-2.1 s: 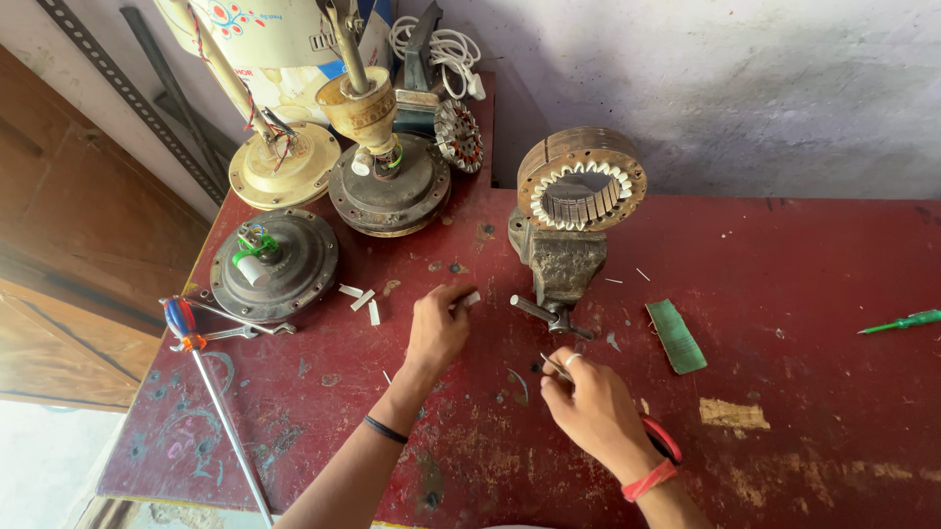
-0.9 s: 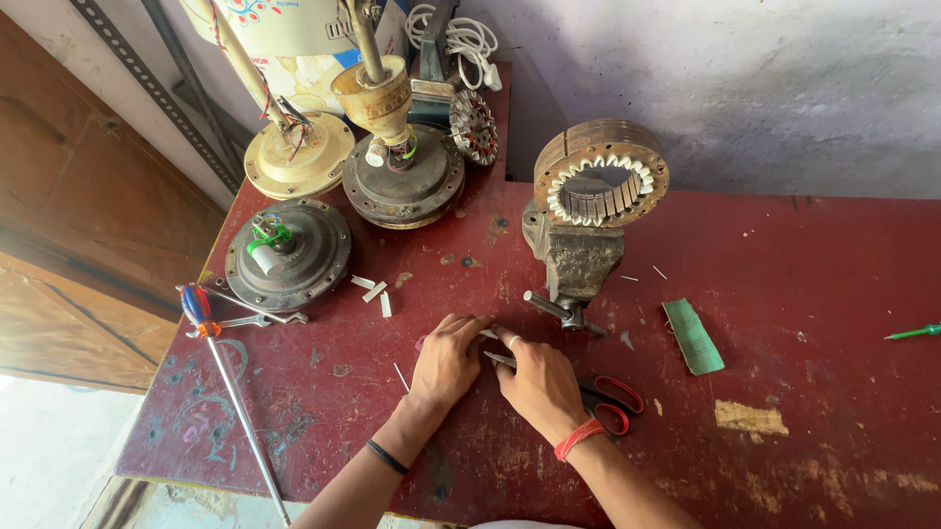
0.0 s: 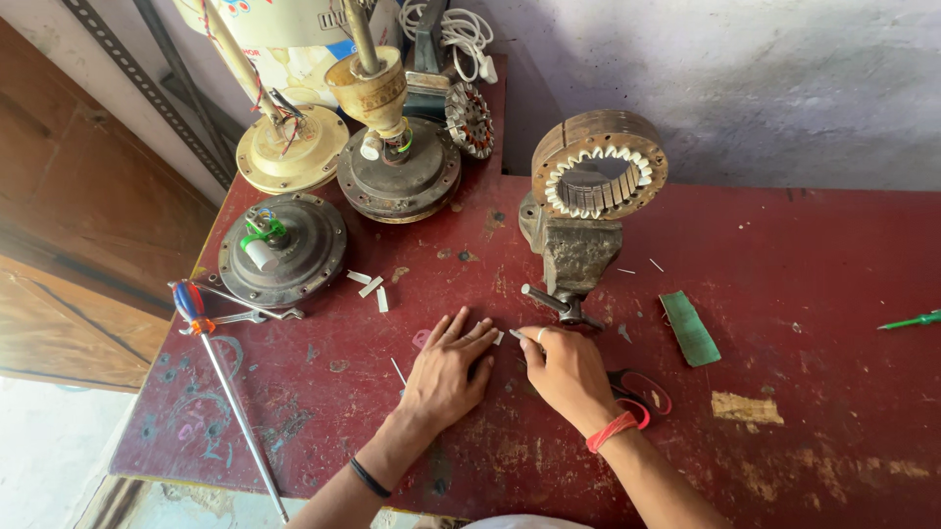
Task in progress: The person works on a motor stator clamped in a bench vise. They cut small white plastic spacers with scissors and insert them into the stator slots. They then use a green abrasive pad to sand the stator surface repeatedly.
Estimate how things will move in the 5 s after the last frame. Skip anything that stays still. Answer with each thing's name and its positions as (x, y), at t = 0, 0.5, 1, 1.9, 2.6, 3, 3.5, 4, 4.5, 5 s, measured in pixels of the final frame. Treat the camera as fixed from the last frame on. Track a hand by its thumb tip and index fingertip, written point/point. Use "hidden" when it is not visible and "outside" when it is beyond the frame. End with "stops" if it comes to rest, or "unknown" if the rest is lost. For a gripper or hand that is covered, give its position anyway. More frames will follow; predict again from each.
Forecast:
red and black scissors: (606, 379) (607, 379) (592, 375) (590, 377) (589, 387) (588, 385) (587, 377) stops
small white plastic strip: (497, 336) (488, 309) (493, 311) (494, 316) (495, 317) (496, 318) (494, 316) stops
left hand: (488, 359)/(494, 326) (499, 333)/(493, 306) (485, 322)/(495, 309) (496, 346)/(500, 316) (505, 330)/(500, 320) (495, 329)/(498, 317) (489, 337)/(500, 319) (491, 341)/(499, 318) (489, 332)/(499, 317) (489, 332)/(498, 317)
right hand: (525, 336)/(523, 331) (543, 354)/(527, 337) (527, 340)/(518, 319) (529, 349)/(514, 329) (527, 347)/(526, 336) (526, 346)/(521, 334) (529, 353)/(517, 329) stops

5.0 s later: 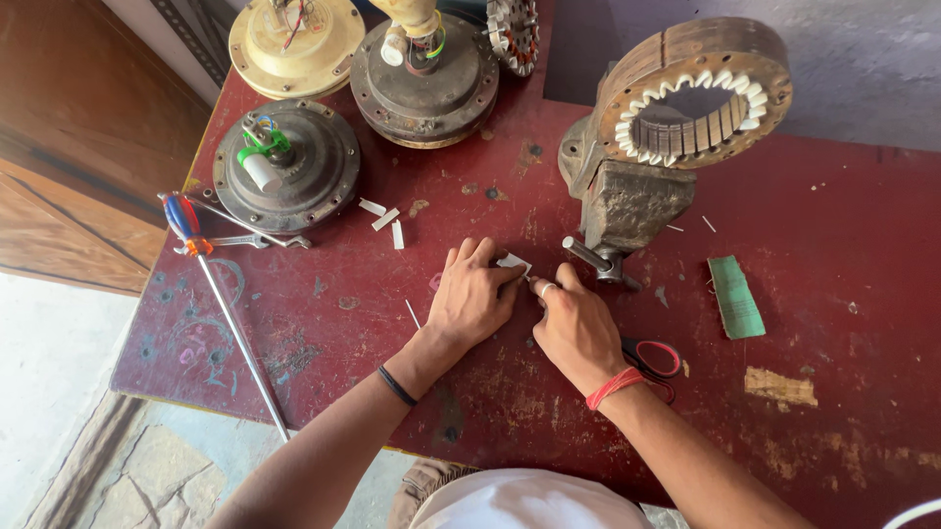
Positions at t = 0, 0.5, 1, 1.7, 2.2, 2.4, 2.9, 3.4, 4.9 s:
red and black scissors: (613, 338) (614, 341) (617, 345) (611, 335) (609, 338) (610, 333) (608, 335) (607, 344) (597, 348)
left hand: (512, 285)/(524, 269) (513, 287)/(523, 270) (518, 281)/(517, 255) (522, 278)/(494, 222) (527, 279)/(491, 223) (524, 280)/(490, 224) (528, 284)/(491, 225) (518, 280)/(497, 235) (522, 279)/(498, 261)

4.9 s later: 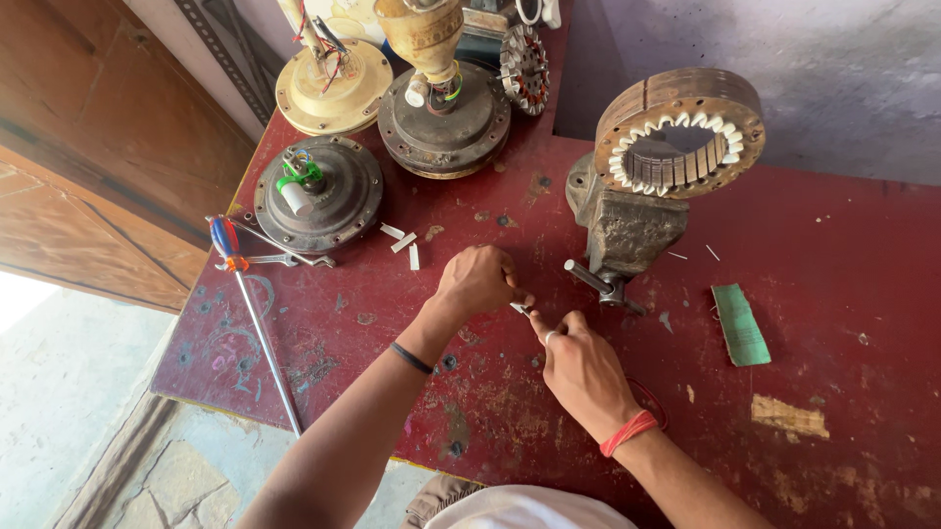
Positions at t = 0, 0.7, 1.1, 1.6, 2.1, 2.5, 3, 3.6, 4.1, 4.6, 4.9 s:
red and black scissors: (598, 370) (595, 379) (595, 383) (597, 381) (597, 383) (597, 389) (607, 374) (605, 356) (599, 361) stops
left hand: (528, 303)/(507, 285) (521, 304)/(511, 276) (525, 304)/(512, 273) (528, 303)/(508, 279) (525, 303)/(511, 279) (523, 302)/(516, 286) (511, 342)/(514, 307) (516, 332)/(515, 304) (515, 326)/(517, 305) stops
right hand: (551, 344)/(537, 316) (551, 353)/(553, 358) (551, 353)/(547, 356) (554, 353)/(553, 354) (555, 359)/(543, 326) (546, 352)/(539, 344) (551, 336)/(541, 312) (553, 341)/(536, 303) (550, 337)/(534, 298) (549, 345)/(543, 325) (548, 340)/(539, 309)

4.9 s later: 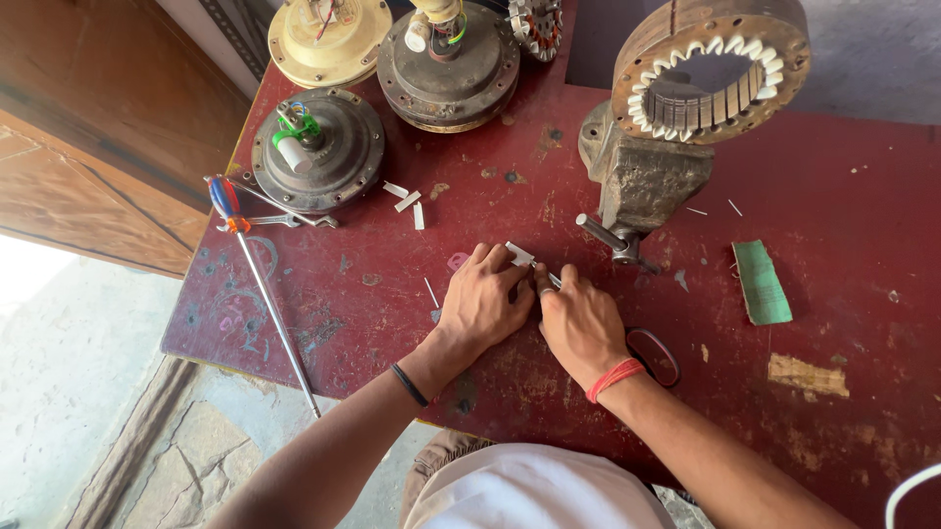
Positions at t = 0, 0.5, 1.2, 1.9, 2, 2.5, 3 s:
red and black scissors: (612, 328) (623, 331) (613, 301) (627, 284) (630, 280) (665, 342) (781, 393)
small white plastic strip: (519, 254) (523, 262) (520, 266) (519, 261) (521, 261) (512, 262) (541, 267)
left hand: (525, 283)/(527, 269) (527, 279)/(522, 262) (515, 277)/(527, 245) (511, 272)/(528, 246) (510, 270)/(528, 244) (507, 275)/(511, 246) (538, 272)/(542, 254)
right hand: (560, 303)/(550, 271) (568, 292)/(557, 268) (557, 290)/(539, 261) (572, 284)/(551, 260) (570, 277)/(553, 255) (597, 326)/(578, 303) (658, 328)/(653, 306)

